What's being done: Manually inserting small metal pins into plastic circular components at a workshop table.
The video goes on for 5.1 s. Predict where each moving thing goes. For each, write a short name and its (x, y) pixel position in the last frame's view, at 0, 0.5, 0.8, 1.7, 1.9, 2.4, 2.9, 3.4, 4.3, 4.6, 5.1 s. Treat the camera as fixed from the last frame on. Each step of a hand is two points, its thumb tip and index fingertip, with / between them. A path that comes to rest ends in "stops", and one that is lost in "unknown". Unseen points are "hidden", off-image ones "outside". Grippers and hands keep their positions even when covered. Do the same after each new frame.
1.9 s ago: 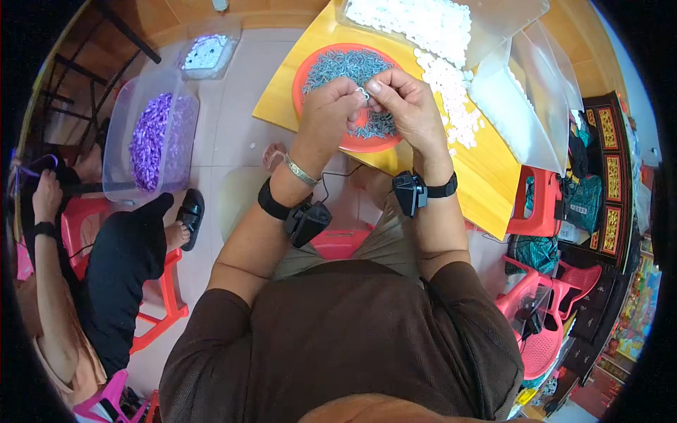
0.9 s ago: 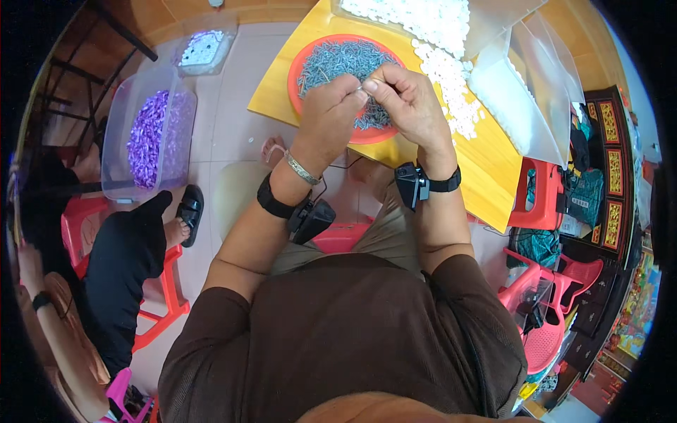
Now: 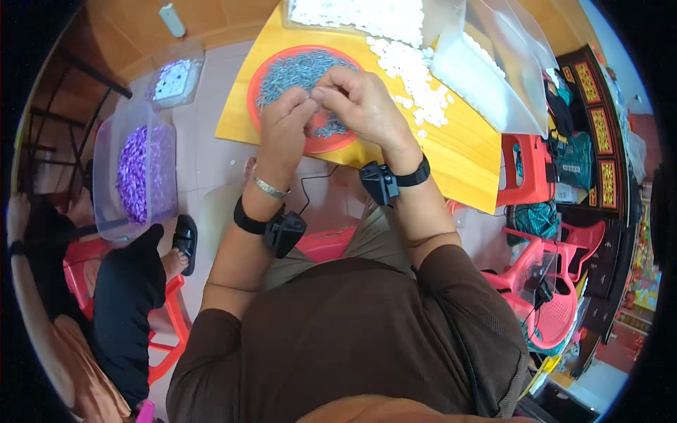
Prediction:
small white plastic insert: (310, 95) (288, 86) (287, 85) (266, 78) (262, 78) (278, 80) (288, 84) (291, 85) stops
round white plastic cap: hidden hidden (407, 102) (291, 76) (281, 83) (289, 78) (301, 67) (299, 73) stops
left hand: (312, 102)/(314, 115) (285, 87)/(290, 97) (283, 86)/(289, 96) (258, 82)/(271, 85) (252, 82)/(264, 86) (270, 83)/(285, 86) (280, 85)/(292, 92) (286, 87)/(296, 94) stops
right hand: (316, 94)/(322, 95) (405, 77)/(405, 75) (414, 104)/(415, 96) (301, 78)/(292, 65) (286, 88)/(274, 75) (299, 75)/(297, 69) (310, 69)/(304, 60) (310, 72)/(303, 65) (311, 70)/(304, 62) (310, 73)/(303, 66) (307, 76)/(301, 68)

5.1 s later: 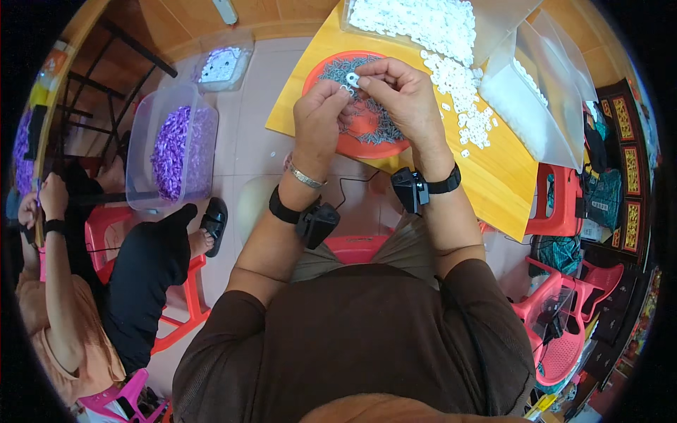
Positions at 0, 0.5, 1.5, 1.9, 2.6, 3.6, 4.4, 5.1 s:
small white plastic insert: (348, 90) (349, 90) (344, 88) (345, 92) (350, 97) (341, 94) (510, 30) hidden
round white plastic cap: (352, 79) (350, 81) (346, 83) (346, 87) (351, 95) (342, 91) (510, 29) hidden
left hand: (343, 92)/(349, 99) (342, 90)/(351, 100) (341, 91)/(349, 98) (337, 90)/(348, 102) (339, 88)/(352, 100) (328, 87)/(343, 98) (311, 80)/(327, 92) (316, 79)/(330, 89)

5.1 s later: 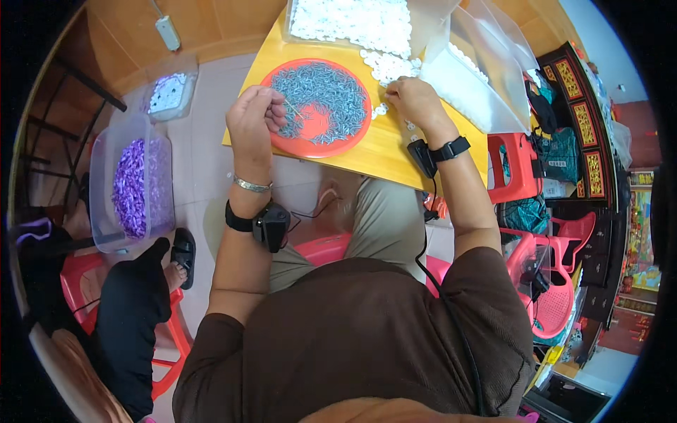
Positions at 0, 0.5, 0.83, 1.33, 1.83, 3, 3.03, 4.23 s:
small white plastic insert: hidden (342, 92) (297, 94) (282, 92) (282, 92) (316, 103) (314, 102) (309, 101)
left hand: (265, 91)/(279, 98) (288, 90)/(300, 96) (290, 94)/(296, 100) (283, 95)/(293, 103) (279, 94)/(288, 102) (315, 109)/(318, 114) (311, 107)/(315, 113) (306, 105)/(308, 114)
right hand: (391, 96)/(392, 94) (348, 94)/(349, 93) (303, 97)/(306, 97) (324, 127)/(322, 121) (322, 107)/(316, 104) (318, 99)/(316, 92) (319, 96)/(317, 89) (316, 90)/(316, 82)

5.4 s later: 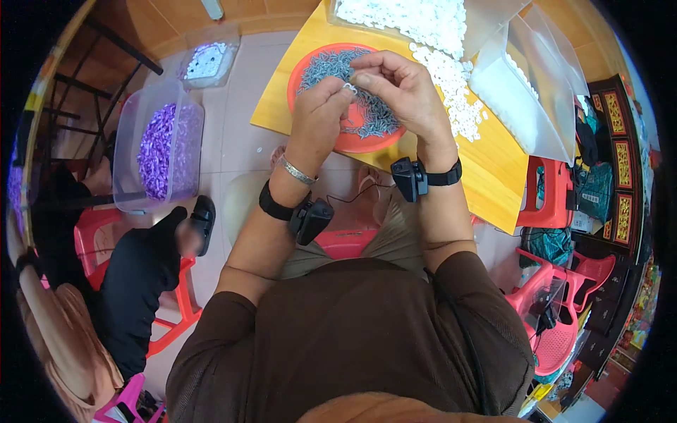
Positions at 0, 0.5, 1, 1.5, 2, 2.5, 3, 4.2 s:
small white plastic insert: (350, 88) (348, 88) (338, 86) (327, 76) (338, 82) (327, 54) (352, 46) (373, 46)
round white plastic cap: hidden hidden hidden hidden (418, 64) (359, 46) (387, 19) (387, 33)
left hand: (346, 93)/(344, 106) (345, 93)/(343, 107) (340, 89)/(343, 100) (323, 77)/(332, 89) (336, 84)/(342, 96) (321, 55)/(334, 66) (344, 47)/(355, 59) (369, 48)/(377, 60)
right hand: (362, 80)/(357, 71) (358, 83)/(355, 84) (348, 83)/(351, 85) (432, 59)/(433, 58) (423, 71)/(426, 68) (368, 45)/(359, 38) (398, 22)/(386, 13) (399, 32)/(388, 24)

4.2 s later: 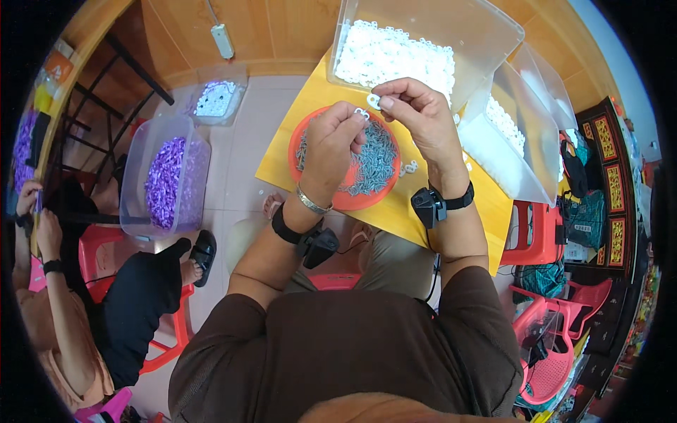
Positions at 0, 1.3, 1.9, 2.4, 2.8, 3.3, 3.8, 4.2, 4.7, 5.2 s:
small white plastic insert: (362, 113) (360, 114) (359, 115) (355, 113) (358, 115) (357, 119) (359, 125) stops
round white plastic cap: (374, 102) (369, 103) (368, 106) (359, 109) (359, 110) (358, 116) (360, 123) stops
left hand: (358, 116)/(366, 126) (358, 117)/(364, 128) (358, 120)/(363, 130) (354, 117)/(362, 126) (348, 113)/(362, 124) (345, 111)/(361, 123) (345, 115)/(360, 128) (342, 119)/(356, 131) (344, 115)/(357, 127) (345, 114)/(357, 126)
right hand: (385, 100)/(376, 92) (379, 104)/(372, 95) (377, 107)/(370, 100) (370, 114)/(362, 102) (366, 126)/(360, 102) (358, 127)/(358, 107) (355, 132)/(356, 116) (352, 132)/(353, 119) (353, 133)/(359, 112) (353, 135)/(357, 115)

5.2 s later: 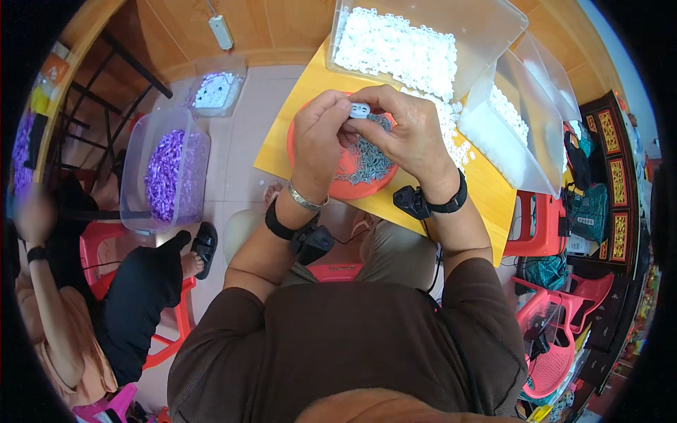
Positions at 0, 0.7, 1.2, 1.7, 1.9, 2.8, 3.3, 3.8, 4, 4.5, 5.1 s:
small white plastic insert: (359, 111) (360, 108) (380, 91) hidden hidden hidden hidden hidden hidden hidden hidden
round white plastic cap: (360, 110) (361, 107) (380, 91) hidden hidden hidden hidden hidden hidden hidden hidden
small white plastic insert: hidden hidden hidden hidden hidden hidden (397, 118) (341, 122) (338, 119) (322, 116) (337, 118)
left hand: (344, 100)/(357, 113) (344, 104)/(352, 119) (336, 103)/(349, 113) (271, 85)/(295, 93) (271, 84)/(294, 92) (340, 125)/(347, 135) (341, 118)/(351, 129) (333, 116)/(348, 132) (331, 116)/(342, 127) (326, 118)/(329, 129) (335, 118)/(338, 128)
right hand: (352, 122)/(357, 101) (357, 118)/(356, 100) (382, 101)/(383, 79) (457, 86)/(458, 82) (426, 110)/(428, 104) (424, 129)/(421, 127) (403, 116)/(400, 111) (354, 121)/(346, 114) (350, 127)/(343, 113) (363, 143)/(356, 138) (362, 150)/(359, 147)

